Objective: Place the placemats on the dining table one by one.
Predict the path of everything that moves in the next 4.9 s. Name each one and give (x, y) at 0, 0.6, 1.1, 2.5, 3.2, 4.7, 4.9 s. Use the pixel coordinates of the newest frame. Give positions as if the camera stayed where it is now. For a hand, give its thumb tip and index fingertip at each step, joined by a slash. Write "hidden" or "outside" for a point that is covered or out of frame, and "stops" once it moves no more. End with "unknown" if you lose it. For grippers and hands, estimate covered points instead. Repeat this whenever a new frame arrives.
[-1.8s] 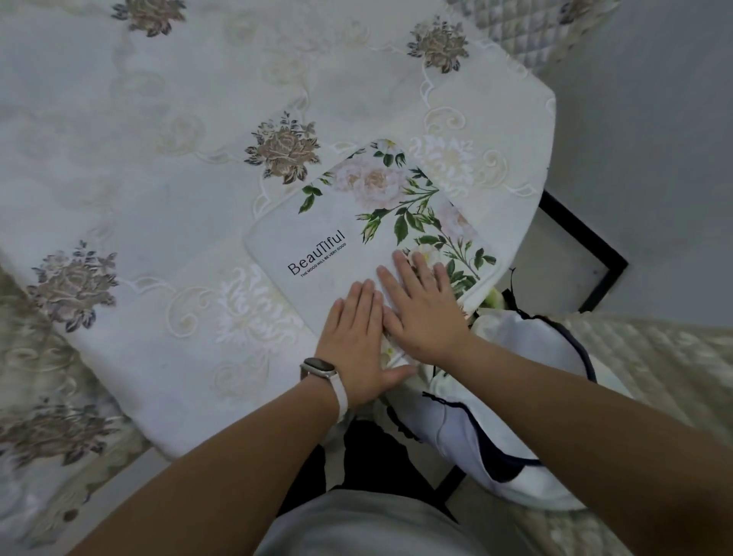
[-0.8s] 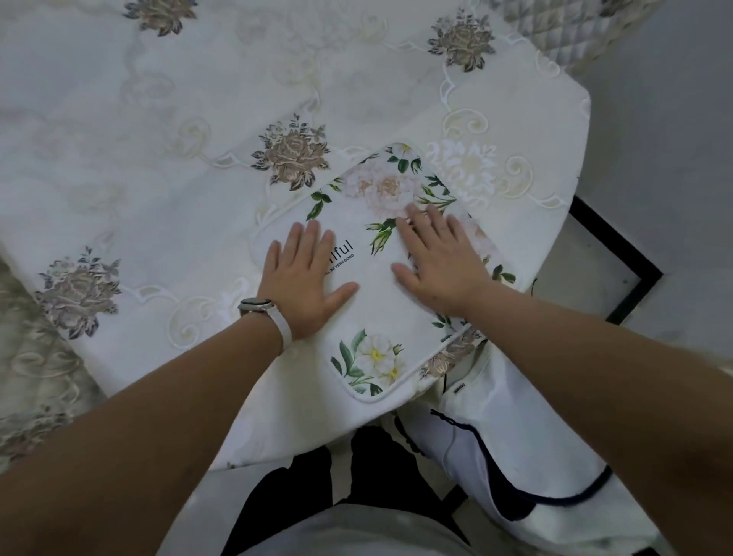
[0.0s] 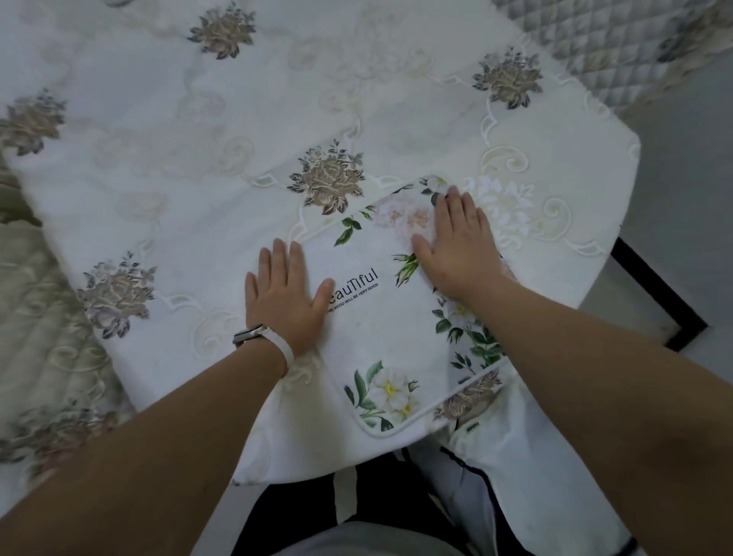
left hand: (326, 280)/(291, 243) (235, 370)/(216, 320) outside outside outside outside outside
right hand: (420, 235)/(446, 195) (363, 312)/(366, 280) outside/(24, 408) outside outside outside outside

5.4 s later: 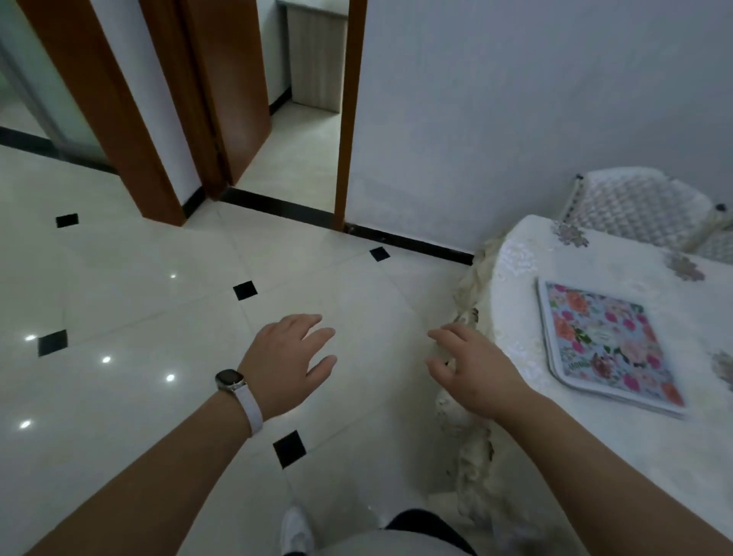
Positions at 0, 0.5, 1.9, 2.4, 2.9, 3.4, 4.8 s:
blue placemat with pink roses: (607, 343) (607, 343) (607, 343) (605, 333) (606, 334) (602, 318) (552, 517)
left hand: (329, 358)/(325, 338) (419, 282)/(415, 272) (565, 257)/(567, 265) (592, 282)/(595, 287) (606, 290)/(603, 285) (608, 278)/(606, 277) (607, 446)/(616, 450)
right hand: (429, 357)/(430, 331) (490, 309)/(497, 298) (598, 320)/(602, 332) (622, 353)/(632, 378) (634, 366)/(636, 370) (627, 344)/(634, 347) outside

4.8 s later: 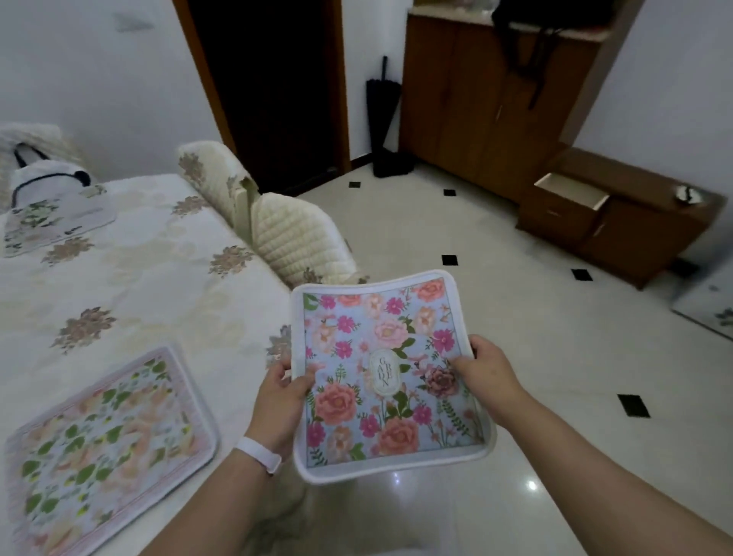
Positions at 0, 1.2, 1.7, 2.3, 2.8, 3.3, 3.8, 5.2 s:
blue placemat with pink roses: (386, 373) (466, 178) (441, 150) (379, 130) (292, 110) (217, 123) (163, 143) (167, 221)
left hand: (320, 370)/(311, 364) (423, 172)/(419, 171) (407, 150)/(405, 147) (351, 133)/(348, 134) (264, 121)/(260, 123) (198, 136)/(195, 141) (159, 152)/(157, 159) (182, 233)/(170, 244)
right hand: (454, 359)/(445, 348) (513, 175)/(511, 170) (474, 146)/(472, 143) (402, 123)/(399, 119) (313, 96)/(309, 93) (228, 106)/(222, 105) (158, 129)/(152, 130) (156, 205)/(140, 207)

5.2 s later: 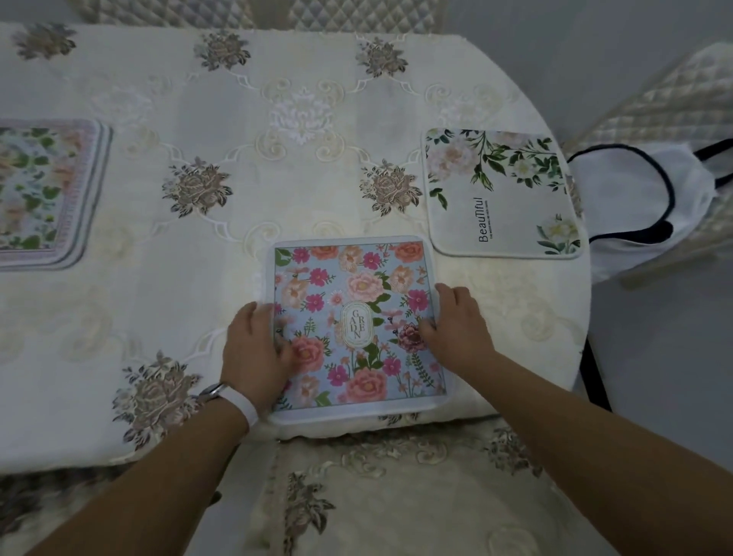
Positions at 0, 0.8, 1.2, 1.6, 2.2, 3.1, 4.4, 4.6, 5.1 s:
left hand: (285, 339)/(269, 312) (345, 273)/(339, 239) (330, 267)/(312, 232) (326, 326)/(300, 287) (366, 411)/(348, 346) (344, 262)/(341, 231) (303, 444)/(271, 391) (292, 508)/(259, 457) outside
right hand: (423, 318)/(437, 292) (346, 276)/(351, 240) (374, 269)/(385, 232) (393, 322)/(409, 279) (353, 393)/(361, 344) (349, 268)/(352, 234) (430, 394)/(417, 353) (391, 425)/(373, 381) outside

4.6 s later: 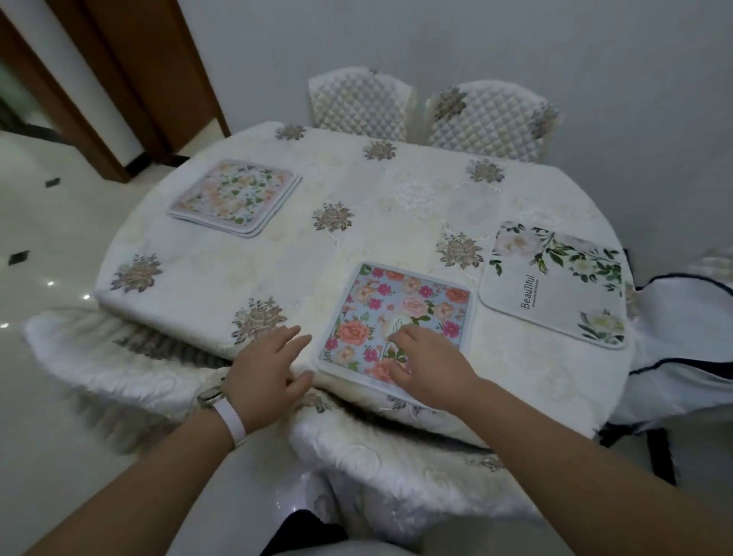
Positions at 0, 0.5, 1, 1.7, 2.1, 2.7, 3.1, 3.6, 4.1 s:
left hand: (310, 374)/(304, 346) (115, 425)/(111, 399) outside outside outside outside outside (44, 115)/(66, 118) (136, 93)/(155, 97)
right hand: (388, 359)/(388, 336) (214, 366)/(212, 339) outside outside outside outside outside/(16, 127) (79, 134)/(101, 134) (159, 116)/(179, 118)

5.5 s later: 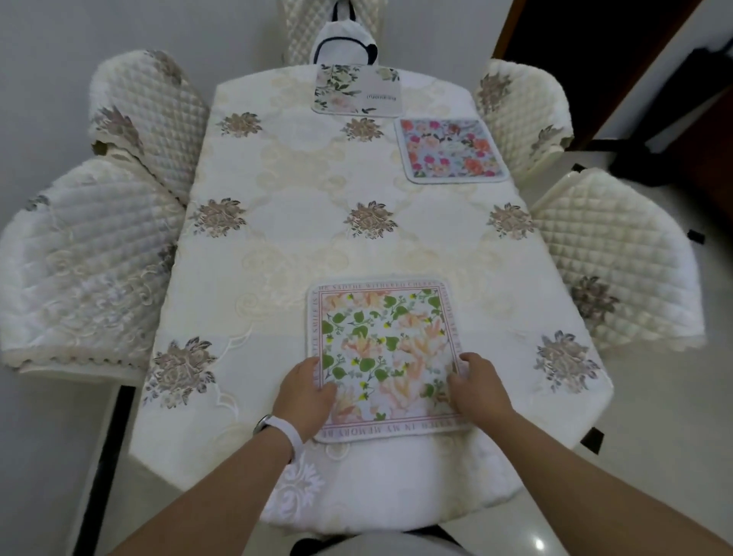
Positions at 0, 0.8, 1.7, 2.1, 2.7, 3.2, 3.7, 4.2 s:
placemat with peach lilies and green leaves: (385, 357) (388, 351) (140, 459) outside outside outside (154, 180) (193, 155)
left hand: (333, 381)/(323, 360) (327, 345)/(318, 333) (17, 532)/(7, 519) outside outside outside (77, 136)/(85, 130) (159, 106)/(168, 107)
right hand: (451, 376)/(458, 363) (452, 336)/(450, 327) (202, 399)/(196, 387) outside outside (23, 187)/(19, 175) (184, 177)/(191, 169) (203, 167)/(210, 165)

